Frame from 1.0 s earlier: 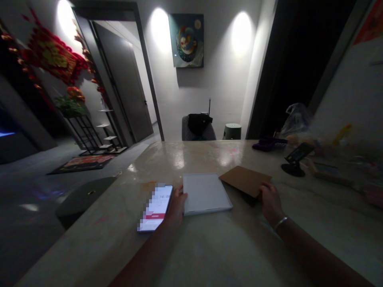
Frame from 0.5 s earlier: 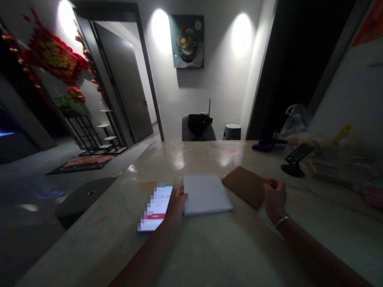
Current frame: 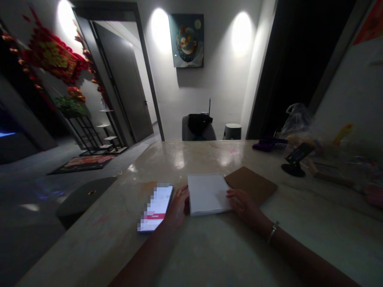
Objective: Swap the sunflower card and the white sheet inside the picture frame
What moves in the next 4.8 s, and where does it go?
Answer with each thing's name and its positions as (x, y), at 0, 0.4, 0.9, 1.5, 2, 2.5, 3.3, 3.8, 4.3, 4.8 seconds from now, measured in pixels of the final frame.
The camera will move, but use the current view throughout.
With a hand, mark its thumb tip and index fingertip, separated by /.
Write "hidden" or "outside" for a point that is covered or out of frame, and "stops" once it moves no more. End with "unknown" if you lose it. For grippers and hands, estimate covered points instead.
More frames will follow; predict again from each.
white picture frame: (209, 195) (215, 197) (218, 199) (218, 199) (218, 199) (218, 199) (218, 199) (218, 199) (218, 202) (218, 204)
sunflower card with white back: (209, 193) (215, 196) (216, 196) (217, 196) (218, 197) (218, 197) (218, 192) (214, 187) (222, 193) (222, 187)
right hand: (232, 201)/(228, 198) (229, 207)/(225, 201) (229, 209)/(225, 201) (228, 212)/(224, 200) (228, 212)/(224, 200) (228, 212)/(224, 200) (224, 215)/(219, 201) (234, 193)/(230, 197) (234, 195)/(231, 188) (232, 200)/(228, 191)

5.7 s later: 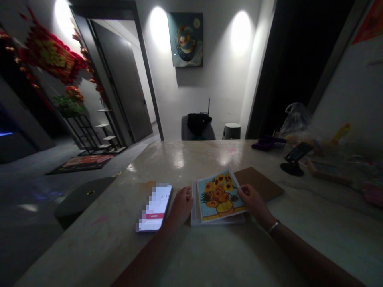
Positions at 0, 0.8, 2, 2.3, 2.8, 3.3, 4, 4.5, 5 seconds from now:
brown frame backing board: (256, 185) (256, 185) (256, 185) (256, 185) (256, 185) (255, 186) (243, 185) (244, 181) (245, 175)
sunflower card with white back: (219, 196) (217, 200) (218, 202) (217, 201) (216, 202) (213, 203) (209, 201) (210, 199) (211, 198)
left hand: (191, 198)/(192, 188) (195, 201)/(197, 194) (195, 203)/(198, 198) (194, 203)/(197, 197) (192, 203)/(197, 194) (190, 203)/(195, 193) (186, 204)/(190, 190) (188, 203)/(190, 189) (191, 202)/(194, 192)
right hand: (237, 190)/(238, 190) (233, 194)/(230, 187) (233, 199)/(232, 195) (234, 198)/(232, 194) (235, 195)/(234, 197) (251, 187)/(255, 181) (257, 183)/(260, 178) (259, 179)/(257, 175) (252, 179)/(250, 180)

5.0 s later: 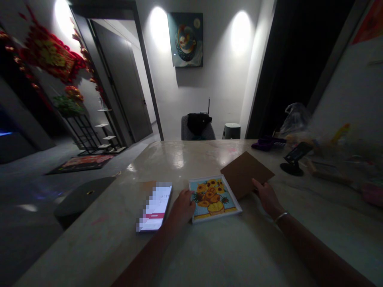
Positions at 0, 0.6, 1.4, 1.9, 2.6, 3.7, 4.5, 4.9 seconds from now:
brown frame backing board: (246, 175) (221, 186) (216, 196) stops
left hand: (192, 202)/(195, 192) (193, 201)/(198, 195) (192, 198)/(195, 189) (194, 198)/(196, 189) (197, 201)/(198, 191) (201, 204)/(200, 192) (206, 205)/(201, 193) (208, 213)/(200, 193)
right hand: (252, 178)/(250, 180) (233, 205)/(226, 189) (231, 197)/(230, 187) (228, 200)/(228, 189) (227, 201)/(226, 193) (228, 203)/(225, 196) (230, 200)/(226, 192) (231, 197)/(225, 188)

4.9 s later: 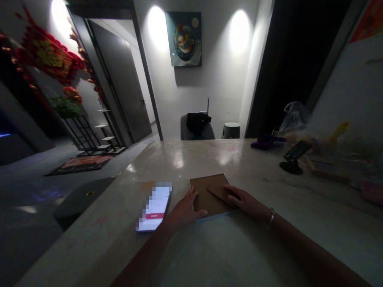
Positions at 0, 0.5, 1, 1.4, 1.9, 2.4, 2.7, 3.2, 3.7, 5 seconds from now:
white picture frame: (213, 197) (215, 196) (215, 197) (216, 197) (214, 200) (218, 200) (218, 200) (218, 200) (216, 199) (222, 198)
left hand: (206, 213)/(198, 193) (204, 215)/(200, 194) (204, 217)/(200, 195) (197, 209)/(200, 196) (188, 205)/(199, 195) (193, 193)/(190, 171) (192, 195)/(196, 176) (193, 198)/(199, 182) (196, 196)/(197, 194) (199, 193)/(201, 187)
right hand: (229, 197)/(224, 187) (237, 199)/(228, 187) (236, 209)/(227, 186) (243, 207)/(227, 187) (236, 196)/(229, 186) (242, 189)/(240, 171) (244, 190)/(240, 174) (240, 193)/(231, 183) (229, 209)/(222, 194) (231, 210)/(223, 200)

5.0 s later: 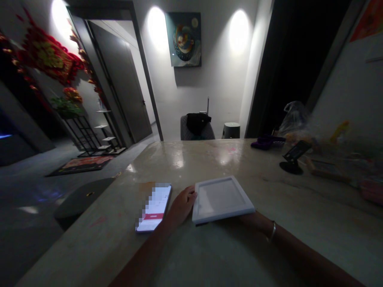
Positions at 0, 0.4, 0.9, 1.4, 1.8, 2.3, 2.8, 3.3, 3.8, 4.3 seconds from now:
brown frame backing board: hidden hidden hidden hidden hidden hidden hidden (215, 177) (216, 191) (209, 195)
white picture frame: (220, 199) (219, 202) (215, 204) (216, 206) (216, 206) (215, 203) (216, 196) (219, 177) (216, 193) (209, 196)
sunflower card with white back: (220, 198) (219, 201) (214, 203) (215, 205) (215, 205) (214, 203) (215, 195) hidden hidden hidden
left hand: (197, 193)/(199, 187) (198, 205)/(195, 190) (195, 203)/(193, 192) (183, 183)/(191, 204) (190, 190)/(194, 210) (194, 190)/(194, 206) (192, 188)/(193, 198) (193, 189)/(195, 193) (197, 192)/(197, 186) (192, 192)/(193, 185)
right hand: (228, 210)/(220, 200) (229, 207)/(221, 199) (236, 192)/(232, 196) (249, 182)/(242, 202) (240, 188)/(237, 206) (222, 219)/(223, 217) (221, 217)/(219, 213) (230, 197)/(229, 196) (226, 202)/(221, 194) (237, 188)/(234, 188)

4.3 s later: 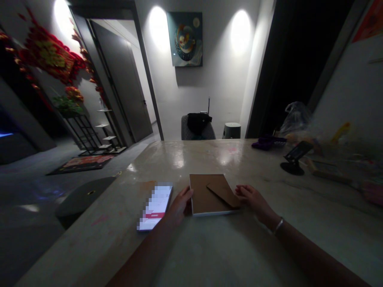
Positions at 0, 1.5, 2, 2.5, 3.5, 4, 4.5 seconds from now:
brown frame backing board: (212, 194) (213, 205) (214, 206) (217, 196) (220, 193) (219, 196) (215, 201)
white picture frame: (212, 195) (213, 206) (214, 206) (217, 197) (220, 194) (219, 198) (215, 205)
left hand: (195, 191)/(195, 184) (191, 184)/(193, 183) (192, 183)/(193, 179) (199, 188)/(201, 185) (204, 197)/(208, 193) (203, 200)/(208, 188) (197, 191)/(191, 175)
right hand: (240, 187)/(236, 188) (227, 209)/(220, 198) (225, 209)/(221, 199) (226, 203)/(225, 193) (228, 197)/(228, 189) (227, 199)/(225, 191) (226, 205)/(222, 194)

